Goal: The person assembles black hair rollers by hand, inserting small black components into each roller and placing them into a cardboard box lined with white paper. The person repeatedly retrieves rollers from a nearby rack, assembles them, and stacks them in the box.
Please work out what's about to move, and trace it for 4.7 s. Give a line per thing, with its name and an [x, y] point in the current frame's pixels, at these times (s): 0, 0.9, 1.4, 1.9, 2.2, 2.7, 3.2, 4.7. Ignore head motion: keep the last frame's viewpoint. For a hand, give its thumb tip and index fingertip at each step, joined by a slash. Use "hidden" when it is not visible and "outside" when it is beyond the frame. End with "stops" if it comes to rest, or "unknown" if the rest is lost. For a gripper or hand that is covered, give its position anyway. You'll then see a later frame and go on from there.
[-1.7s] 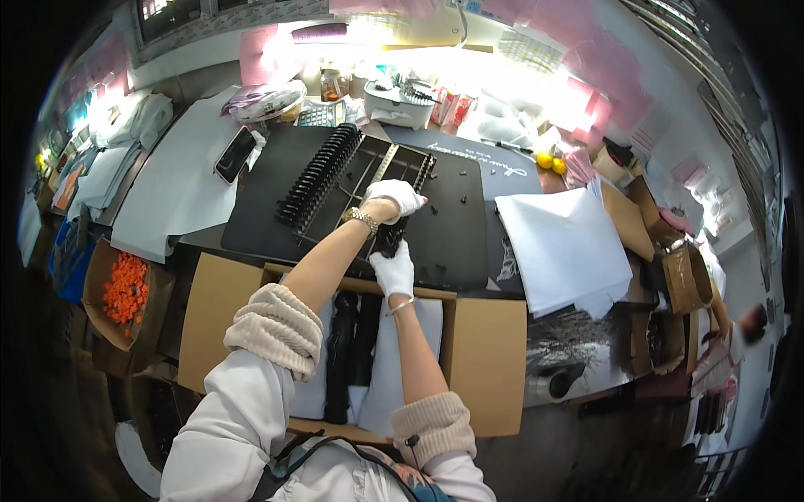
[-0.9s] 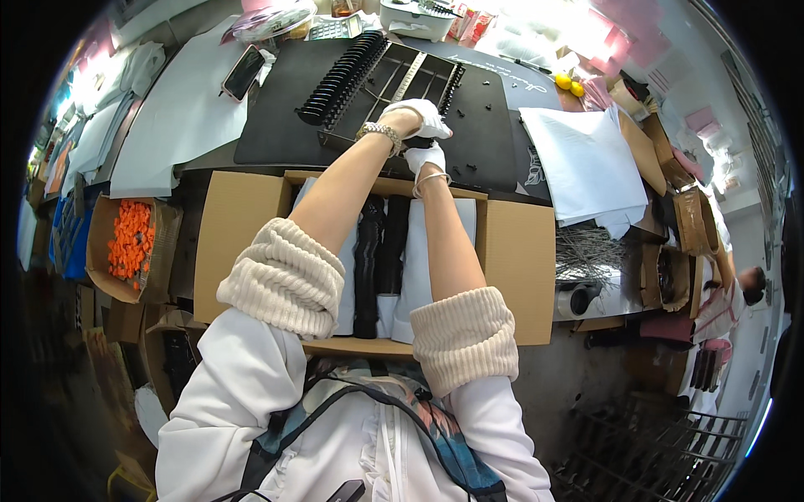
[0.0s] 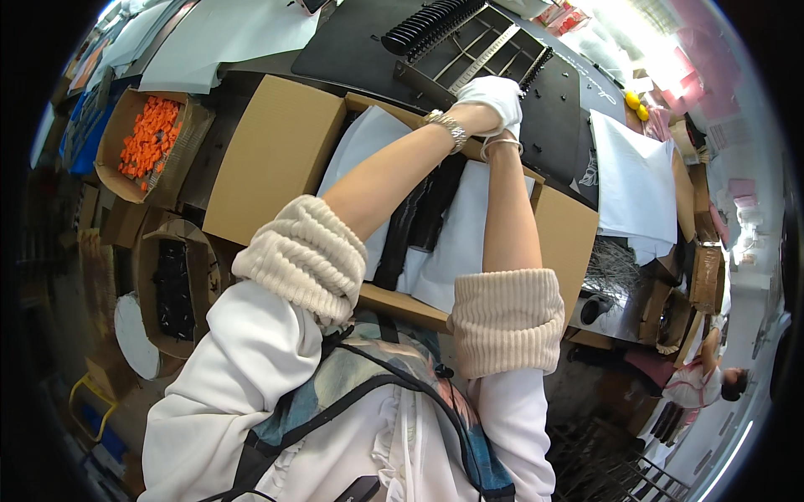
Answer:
metal rack frame: [479, 60] [479, 60] [479, 60] [479, 60] [479, 60] [479, 60] [506, 74] [502, 70]
small stack of black plastic pieces: hidden [397, 212] [427, 268] [413, 255] [419, 259] stops
set of black plastic pieces: [431, 21] [431, 21] [431, 21] [431, 21] [431, 21] [431, 21] [456, 16] [444, 79]
left hand: [513, 108]/[508, 106] [407, 222]/[410, 208] [366, 226]/[380, 224] [389, 245]/[394, 235] [390, 257]/[396, 256] [401, 189]/[403, 188] [459, 37]/[452, 21] [468, 54]/[450, 58]
right hand: [476, 88]/[497, 100] [411, 224]/[396, 227] [424, 282]/[432, 256] [427, 276]/[425, 236] [448, 262]/[452, 238] [455, 158]/[459, 137] [494, 99]/[506, 102] [435, 104]/[455, 103]

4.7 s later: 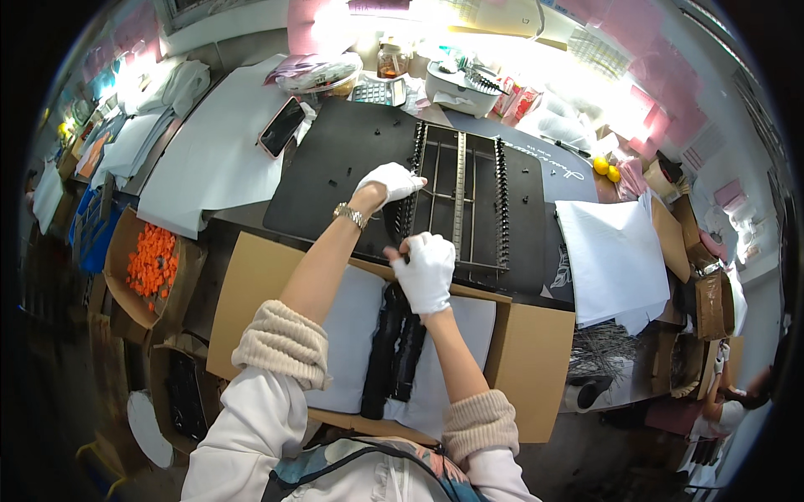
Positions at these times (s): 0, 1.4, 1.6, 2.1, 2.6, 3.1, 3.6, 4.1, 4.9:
metal rack frame: [460, 201] [460, 201] [460, 201] [460, 201] [460, 201] [460, 201] [460, 201] [390, 155] [358, 150]
set of black plastic pieces: [400, 220] [365, 314] [281, 333] [275, 367] [398, 406] [396, 397] [396, 405] [396, 405] hidden
left hand: [421, 183]/[408, 187] [376, 323]/[368, 283] [298, 336]/[286, 304] [282, 364]/[274, 352] [369, 350]/[370, 343] [371, 361]/[372, 356] [375, 370]/[378, 367] [343, 216]/[368, 222] [379, 195]/[379, 197]
right hand: [391, 252]/[408, 250] [376, 293]/[380, 291] [314, 312]/[313, 314] [296, 358]/[296, 350] [403, 414]/[410, 394] [407, 415]/[409, 410] [436, 262]/[445, 252] [428, 210]/[435, 225] [324, 108]/[333, 74]

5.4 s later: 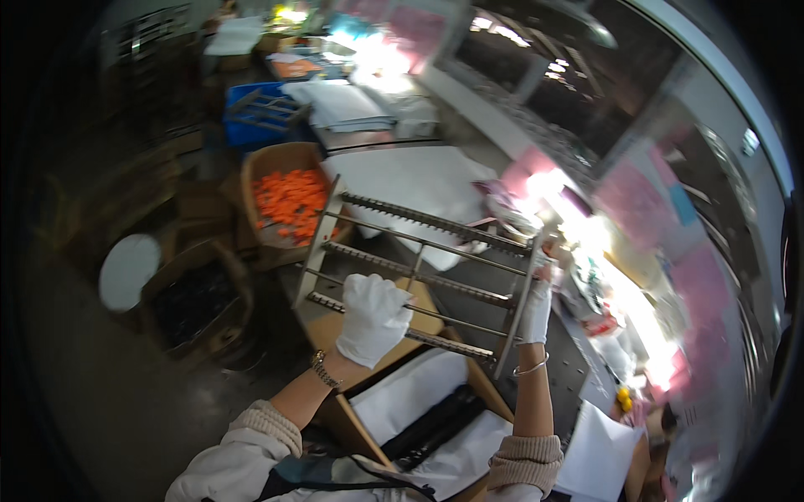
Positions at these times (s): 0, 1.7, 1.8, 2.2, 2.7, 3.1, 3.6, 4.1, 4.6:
metal rack frame: [421, 276] [152, 240] [150, 236] [257, 222] [499, 356] outside outside outside outside
thin metal wires: hidden [295, 252] [328, 252] [442, 437] outside hidden hidden hidden hidden
left hand: [404, 298]/[399, 303] [151, 246]/[149, 246] [149, 245]/[148, 242] [227, 234]/[226, 227] [485, 343]/[488, 341] outside outside outside outside
right hand: [545, 265]/[521, 275] [337, 253]/[334, 252] [397, 251]/[390, 249] [420, 450]/[416, 449] outside outside outside outside outside/[219, 498]

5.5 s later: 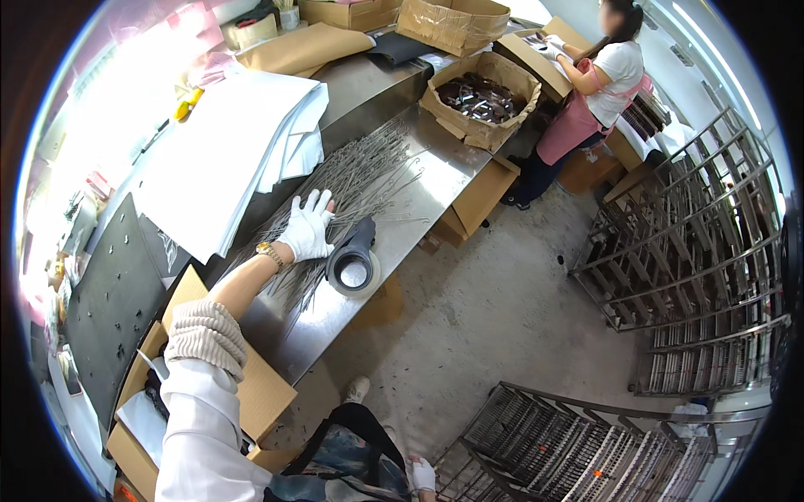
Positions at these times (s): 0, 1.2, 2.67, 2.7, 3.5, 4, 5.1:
metal rack with four rows of black pieces: hidden hidden [70, 348] [74, 343] [81, 326] stops
left hand: [332, 245]/[332, 203] [332, 257]/[328, 257] [90, 425]/[83, 401] [86, 417]/[83, 394] [88, 377]/[79, 377] [112, 358]/[101, 339] [114, 359]/[106, 337]
right hand: [413, 456]/[407, 458] [597, 439]/[590, 443] [51, 318]/[51, 339] [54, 312]/[55, 332] [125, 355]/[100, 336] [118, 349]/[101, 329] [120, 351]/[99, 330]

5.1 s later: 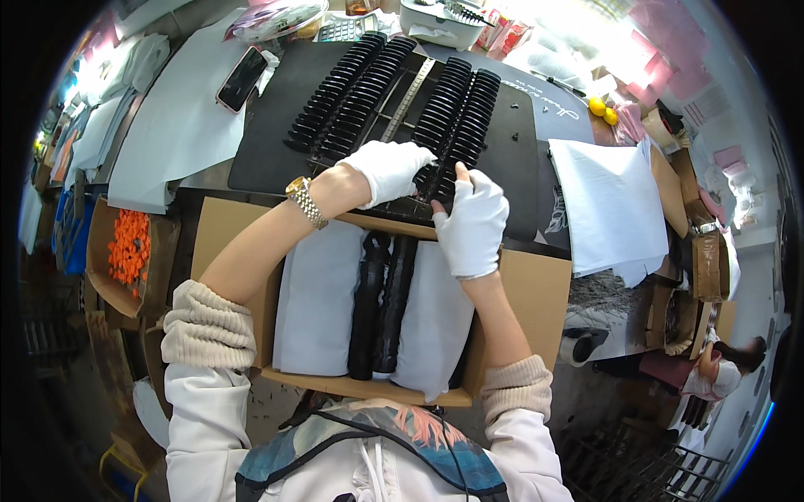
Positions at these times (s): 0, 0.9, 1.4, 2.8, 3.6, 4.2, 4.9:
handful of black plastic pieces: [436, 186] [438, 181] [457, 185] [396, 287] [380, 243] [384, 242] [387, 323]
left hand: [412, 191]/[424, 162] [418, 180]/[420, 173] [397, 171]/[411, 162] [379, 286]/[378, 276] [368, 240]/[369, 239] [377, 236]/[373, 233] [362, 298]/[382, 311]
right hand: [440, 203]/[460, 168] [437, 194]/[446, 187] [449, 187]/[450, 191] [398, 291]/[401, 284] [391, 245]/[393, 245] [398, 245]/[397, 241] [392, 320]/[389, 313]

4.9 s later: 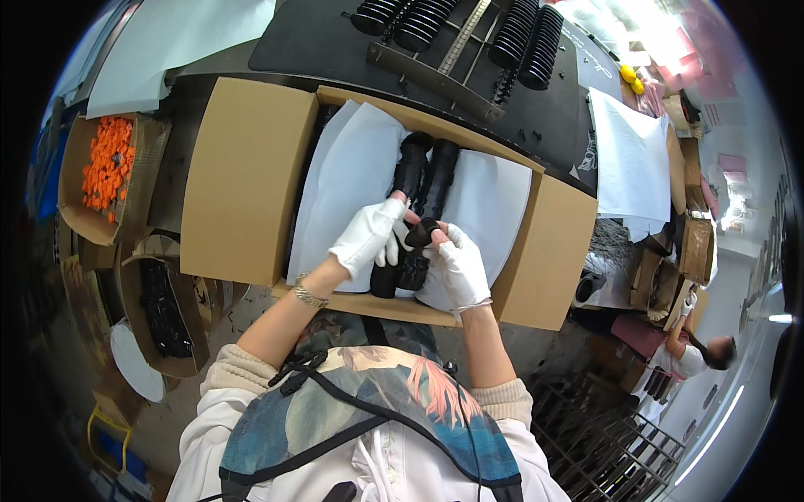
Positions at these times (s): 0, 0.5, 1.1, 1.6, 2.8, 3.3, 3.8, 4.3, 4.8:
handful of black plastic pieces: [422, 233] [409, 293] hidden hidden hidden hidden hidden hidden hidden
left hand: [404, 201]/[417, 219] [389, 234]/[386, 236] [389, 286]/[382, 285] [383, 296]/[382, 292] [349, 17]/[351, 18] outside [422, 200]/[421, 198] [421, 217]/[424, 216] [367, 218]/[366, 214]
right hand: [433, 229]/[424, 222] [417, 296]/[413, 285] [411, 288]/[411, 284] [408, 297]/[410, 292] [450, 195]/[457, 193] [479, 183]/[484, 183] [534, 140]/[539, 142] [598, 48]/[598, 51] [623, 53]/[625, 54]

